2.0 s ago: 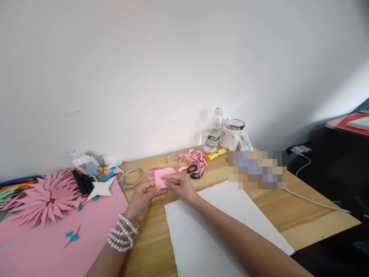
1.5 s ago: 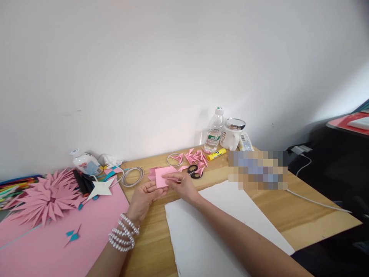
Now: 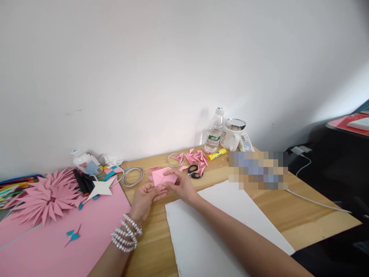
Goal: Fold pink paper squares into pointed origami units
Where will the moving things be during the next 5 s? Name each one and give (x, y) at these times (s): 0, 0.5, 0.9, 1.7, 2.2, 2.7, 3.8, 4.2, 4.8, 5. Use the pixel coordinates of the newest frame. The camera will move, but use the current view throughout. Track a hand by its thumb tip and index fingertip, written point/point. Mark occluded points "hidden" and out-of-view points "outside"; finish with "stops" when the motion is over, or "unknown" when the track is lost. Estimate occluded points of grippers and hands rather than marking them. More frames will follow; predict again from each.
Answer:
folded pink paper square: (163, 178) (164, 178) (161, 178) (164, 187) (166, 194) (165, 196) (165, 198) (166, 201) (156, 188) (158, 181)
left hand: (164, 186)/(163, 186) (163, 186)/(162, 185) (159, 184)/(157, 183) (160, 184)/(159, 188) (161, 184)/(163, 184) (160, 184)/(162, 182) (162, 186)/(161, 185) (162, 187)/(161, 190) (151, 178)/(149, 175) (158, 182)/(154, 170)
right hand: (165, 185)/(165, 176) (168, 187)/(168, 170) (170, 183)/(164, 173) (169, 177)/(168, 171) (164, 184)/(164, 181) (164, 185)/(164, 183) (164, 186)/(166, 186) (164, 186)/(165, 190) (162, 193)/(160, 191) (162, 193)/(161, 186)

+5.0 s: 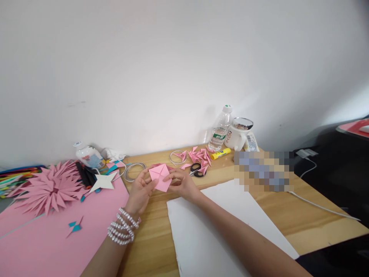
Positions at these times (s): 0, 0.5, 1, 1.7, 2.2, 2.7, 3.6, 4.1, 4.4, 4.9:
left hand: (161, 179)/(156, 166) (163, 179)/(162, 166) (166, 185)/(164, 173) (166, 185)/(164, 176) (165, 183)/(164, 178) (165, 183)/(165, 180) (161, 180)/(161, 179) stops
right hand: (164, 190)/(163, 183) (166, 180)/(168, 181) (166, 181)/(168, 180) (167, 180)/(163, 176) (166, 180)/(165, 176) (166, 181)/(166, 176) (165, 184)/(168, 171) (166, 182)/(169, 176) (164, 184)/(170, 175) (170, 181)/(171, 172)

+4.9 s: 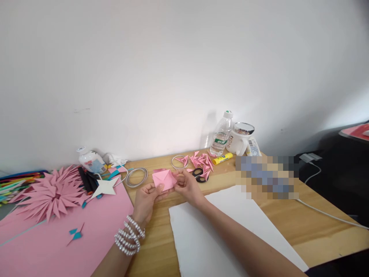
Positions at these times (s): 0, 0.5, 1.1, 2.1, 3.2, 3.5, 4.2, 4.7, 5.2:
folded pink paper square: (164, 180) (164, 185) (166, 190) (167, 191) (164, 180) (165, 180) stops
left hand: (166, 186)/(164, 184) (162, 182)/(162, 180) (165, 185)/(168, 185) (167, 187)/(168, 186) (162, 182)/(164, 182) (163, 183)/(166, 181) (168, 188)/(170, 179) (166, 187)/(169, 179) (164, 186)/(167, 182)
right hand: (173, 187)/(173, 177) (172, 184)/(169, 184) (171, 189)/(166, 181) (170, 187)/(167, 181) (168, 190)/(165, 191) (169, 189)/(164, 189) (171, 187)/(165, 189) (167, 189)/(169, 188) (167, 186)/(171, 190)

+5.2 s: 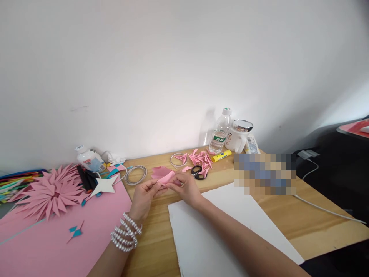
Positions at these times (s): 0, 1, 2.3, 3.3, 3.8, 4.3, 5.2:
left hand: (163, 184)/(166, 180) (163, 184)/(166, 181) (162, 184)/(161, 182) (162, 184)/(161, 182) (162, 185)/(160, 182) (161, 184)/(160, 182) (168, 187)/(164, 191)
right hand: (166, 185)/(169, 188) (169, 184)/(170, 187) (166, 186)/(168, 182) (165, 187)/(168, 186) (166, 188)/(170, 186) (168, 190)/(173, 180) (166, 194)/(168, 181)

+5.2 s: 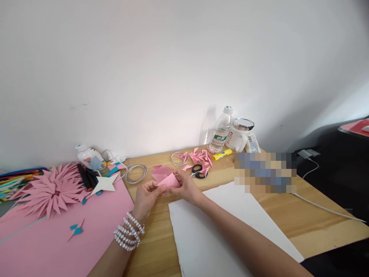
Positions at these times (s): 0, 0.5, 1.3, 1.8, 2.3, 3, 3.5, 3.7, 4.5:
folded pink paper square: (169, 182) (168, 181) (165, 187) (165, 186) (165, 187) stops
right hand: (166, 192)/(168, 179) (169, 189)/(169, 186) (168, 181)/(169, 179) (168, 182)/(167, 183) (170, 177)/(167, 187) (168, 185)/(164, 184) (171, 186)/(165, 184) (171, 187)/(166, 184) (171, 181)/(166, 181)

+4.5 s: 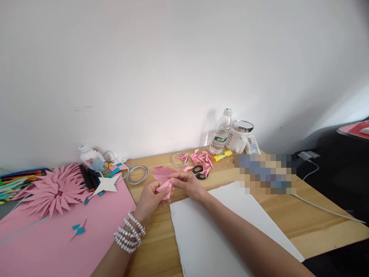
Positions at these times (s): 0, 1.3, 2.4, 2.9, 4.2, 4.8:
left hand: (173, 188)/(171, 190) (174, 188)/(171, 193) (175, 190)/(172, 194) (172, 184)/(173, 194) (173, 189)/(168, 197) (165, 182)/(162, 190)
right hand: (172, 181)/(168, 181) (172, 180)/(174, 184) (172, 177)/(175, 183) (172, 183)/(172, 178) (170, 187)/(173, 181) (165, 190)/(173, 193)

